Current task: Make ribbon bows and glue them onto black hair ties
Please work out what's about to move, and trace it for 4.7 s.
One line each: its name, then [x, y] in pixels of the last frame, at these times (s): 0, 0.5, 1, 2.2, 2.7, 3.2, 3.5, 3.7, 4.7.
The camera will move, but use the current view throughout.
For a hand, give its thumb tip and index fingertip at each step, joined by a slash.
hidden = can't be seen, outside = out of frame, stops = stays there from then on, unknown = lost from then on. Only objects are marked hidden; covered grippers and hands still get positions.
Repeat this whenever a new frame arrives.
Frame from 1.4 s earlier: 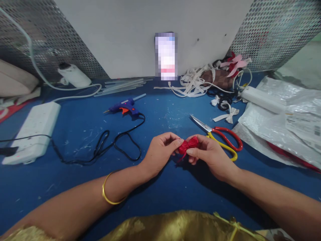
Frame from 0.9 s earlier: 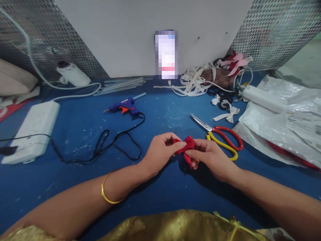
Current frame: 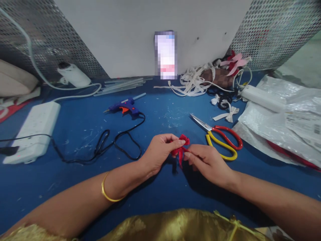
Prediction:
red ribbon bow: [181, 147] [184, 147] [184, 144] [186, 153] [181, 155] [186, 148] [185, 156] [186, 157] [189, 148]
left hand: [187, 141]/[181, 147] [189, 144]/[184, 149] [183, 130]/[186, 145] [188, 140]/[186, 146] [187, 143]/[183, 147] [188, 140]/[187, 144] [193, 152]/[189, 154] [193, 154]/[189, 156] [185, 138]/[185, 144]
right hand: [186, 156]/[190, 167] [185, 154]/[190, 167] [187, 151]/[195, 164] [189, 142]/[191, 151] [189, 156]/[188, 162] [193, 142]/[192, 148] [189, 146]/[190, 150] [189, 146]/[192, 152] [192, 139]/[194, 148]

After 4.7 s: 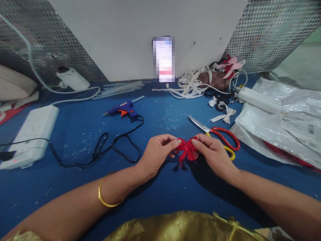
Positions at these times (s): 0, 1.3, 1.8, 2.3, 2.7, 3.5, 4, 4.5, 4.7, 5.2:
red ribbon bow: [187, 149] [188, 145] [184, 151] [183, 147] [181, 145] [185, 148] [183, 151] [195, 131] [224, 97] [229, 108]
left hand: [183, 140]/[183, 146] [185, 147]/[180, 154] [184, 142]/[182, 151] [187, 148]/[184, 149] [180, 138]/[182, 145] [187, 149]/[186, 151] [186, 149]/[183, 153] [182, 137]/[184, 141] [185, 141]/[184, 140] [180, 151]/[186, 145]
right hand: [190, 140]/[192, 150] [192, 137]/[190, 146] [187, 146]/[188, 151] [182, 156]/[183, 156] [183, 153]/[185, 158] [179, 158]/[181, 162] [185, 159]/[181, 165] [205, 126]/[204, 129] [221, 113]/[218, 113] [180, 165]/[179, 155]

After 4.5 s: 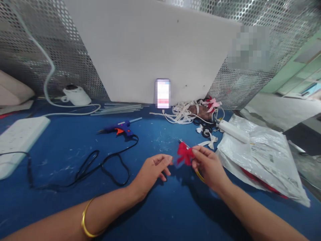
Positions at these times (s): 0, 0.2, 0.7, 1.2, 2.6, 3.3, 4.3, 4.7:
red ribbon bow: [185, 154] [208, 126] [213, 136] stops
cream printed ribbon bow: hidden hidden hidden hidden hidden hidden [219, 125] [178, 174]
left hand: [174, 159]/[175, 164] [176, 164]/[175, 163] [171, 173]/[177, 168] [172, 172]/[177, 168] [174, 171]/[177, 172] [174, 171]/[177, 173] [173, 172]/[177, 173] [177, 165]/[177, 171]
right hand: [193, 150]/[193, 153] [206, 140]/[203, 140] [170, 189]/[170, 178] [171, 186]/[168, 176] [231, 134]/[235, 126] [223, 129]/[225, 127] [222, 128]/[218, 127] [188, 169]/[179, 165]

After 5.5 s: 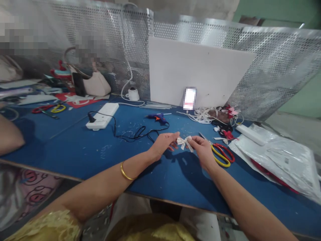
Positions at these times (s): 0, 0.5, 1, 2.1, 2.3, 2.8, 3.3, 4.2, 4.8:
cream printed ribbon bow: [185, 142] [183, 145] [181, 142] [173, 128] [169, 125] [158, 116] [165, 120] [177, 134] [177, 134]
black hair tie: hidden hidden hidden [177, 133] [172, 130] hidden hidden [174, 123] [174, 122]
blue hot glue gun: [157, 117] [157, 117] [157, 117] [157, 117] [157, 117] hidden hidden [210, 130] [202, 140]
left hand: [182, 135]/[183, 142] [183, 142]/[182, 147] [182, 141]/[180, 145] [173, 129]/[174, 130] [168, 124]/[170, 126] [156, 115]/[157, 116] [164, 119]/[166, 120] [176, 134]/[176, 135] [176, 134]/[177, 134]
right hand: [187, 139]/[187, 142] [186, 142]/[185, 146] [228, 125]/[230, 123] [176, 135]/[176, 134] [169, 134]/[169, 129] unknown

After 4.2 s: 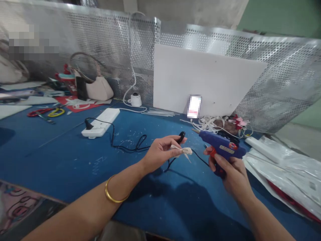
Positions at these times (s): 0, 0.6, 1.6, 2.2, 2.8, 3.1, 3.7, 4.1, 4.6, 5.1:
blue hot glue gun: [222, 146] [211, 157] [211, 157] [210, 158] [210, 158] [210, 157] [210, 157] [212, 158] [210, 156] [242, 152]
right hand: [215, 154]/[208, 152] [204, 165]/[203, 161] [203, 166]/[204, 164] [203, 167]/[204, 166] [204, 167]/[205, 165] [203, 167]/[205, 168] [203, 166]/[205, 165] [204, 166]/[205, 166] [203, 165]/[203, 165] [230, 156]/[221, 152]

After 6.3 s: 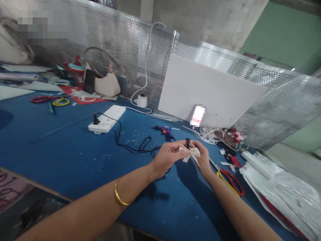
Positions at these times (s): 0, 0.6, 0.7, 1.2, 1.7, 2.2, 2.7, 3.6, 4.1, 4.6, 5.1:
cream printed ribbon bow: [190, 153] [194, 164] [194, 164] [198, 170] [199, 169] [200, 172] [200, 171] [195, 167] [195, 167] [193, 166] [192, 166]
black hair tie: [188, 143] [192, 154] [192, 155] [192, 158] [195, 161] [198, 163] [198, 163] [191, 163] hidden hidden hidden
left hand: [192, 152]/[191, 157] [196, 166]/[196, 166] [197, 167]/[196, 165] [194, 165]/[188, 156] [194, 168]/[194, 160] [193, 170]/[198, 163] [193, 171]/[199, 165] [192, 170]/[192, 163] stops
right hand: [191, 144]/[188, 146] [196, 166]/[197, 166] [197, 166]/[198, 167] [202, 169]/[202, 168] [203, 169]/[205, 170] [204, 172]/[205, 173] [203, 170]/[205, 171] [195, 167]/[195, 169] [197, 166]/[197, 171] [195, 166]/[195, 171] [195, 166]/[195, 172]

